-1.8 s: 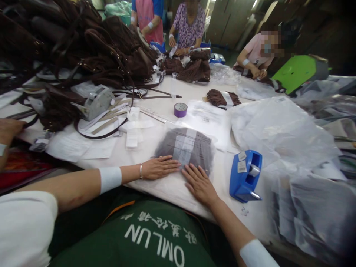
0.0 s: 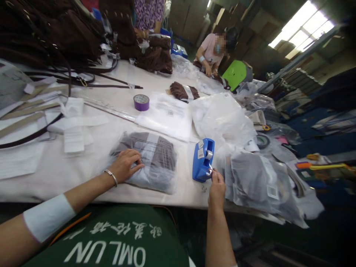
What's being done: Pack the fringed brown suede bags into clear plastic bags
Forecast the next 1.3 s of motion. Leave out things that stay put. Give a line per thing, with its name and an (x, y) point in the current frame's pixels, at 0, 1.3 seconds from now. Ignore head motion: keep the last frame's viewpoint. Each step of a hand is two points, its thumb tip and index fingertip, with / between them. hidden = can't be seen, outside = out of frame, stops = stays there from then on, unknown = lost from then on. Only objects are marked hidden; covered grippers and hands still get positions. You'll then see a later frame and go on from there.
right hand: (216, 175)/(211, 171) (157, 172)/(155, 154)

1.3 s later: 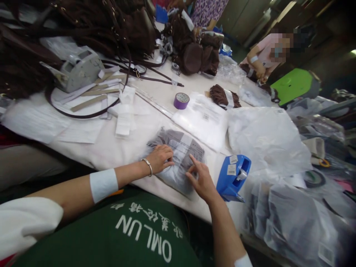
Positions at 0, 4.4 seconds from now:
left hand: (175, 165)/(171, 162) (172, 153)/(166, 150)

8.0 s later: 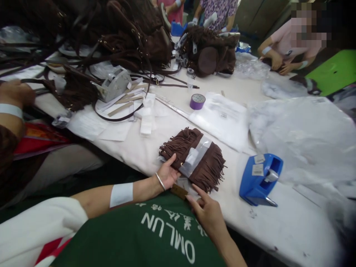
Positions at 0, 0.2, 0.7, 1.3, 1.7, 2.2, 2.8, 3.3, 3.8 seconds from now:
left hand: (176, 155)/(182, 155) (182, 156)/(187, 157) (180, 164)/(188, 169) (214, 178)/(216, 179) (215, 185)/(212, 183) (193, 160)/(200, 152) (188, 135)/(189, 135) (180, 154)/(186, 154) (191, 160)/(199, 149)
right hand: (188, 196)/(190, 187) (183, 195)/(183, 190) (228, 183)/(227, 182) (227, 183)/(225, 182) (221, 194)/(220, 193) (206, 164)/(216, 153) unknown

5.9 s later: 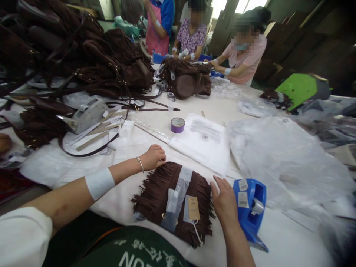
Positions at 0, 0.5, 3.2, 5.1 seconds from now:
fringed brown suede bag: (175, 200) (173, 199) (173, 192) (176, 206)
clear plastic bag: (203, 141) (203, 142) (190, 166) (171, 226)
left hand: (167, 162)/(165, 163) (191, 156)/(191, 156) (161, 165)/(165, 169) (123, 234)/(131, 222)
right hand: (209, 183)/(211, 176) (178, 182)/(185, 168) (209, 181)/(204, 179) outside

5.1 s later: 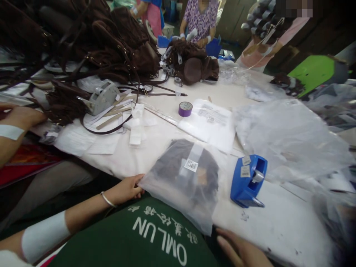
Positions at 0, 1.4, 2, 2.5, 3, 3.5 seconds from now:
fringed brown suede bag: (186, 172) (190, 157) (193, 155) (185, 153) (190, 160) (188, 148)
clear plastic bag: (184, 182) (190, 166) (193, 159) (185, 153) (191, 172) (187, 161)
left hand: (144, 189)/(148, 184) (215, 200)/(211, 196) (168, 192)/(178, 183) unknown

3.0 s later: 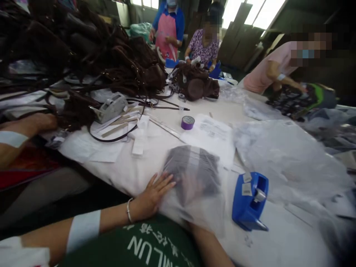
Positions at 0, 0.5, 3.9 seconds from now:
fringed brown suede bag: (192, 172) (191, 160) (196, 170)
clear plastic bag: (193, 185) (189, 174) (195, 174)
left hand: (161, 199)/(175, 185) (152, 181)/(169, 179) (174, 195)/(177, 194)
right hand: (181, 189)/(180, 179) (189, 185)/(187, 171) (198, 164)/(204, 156)

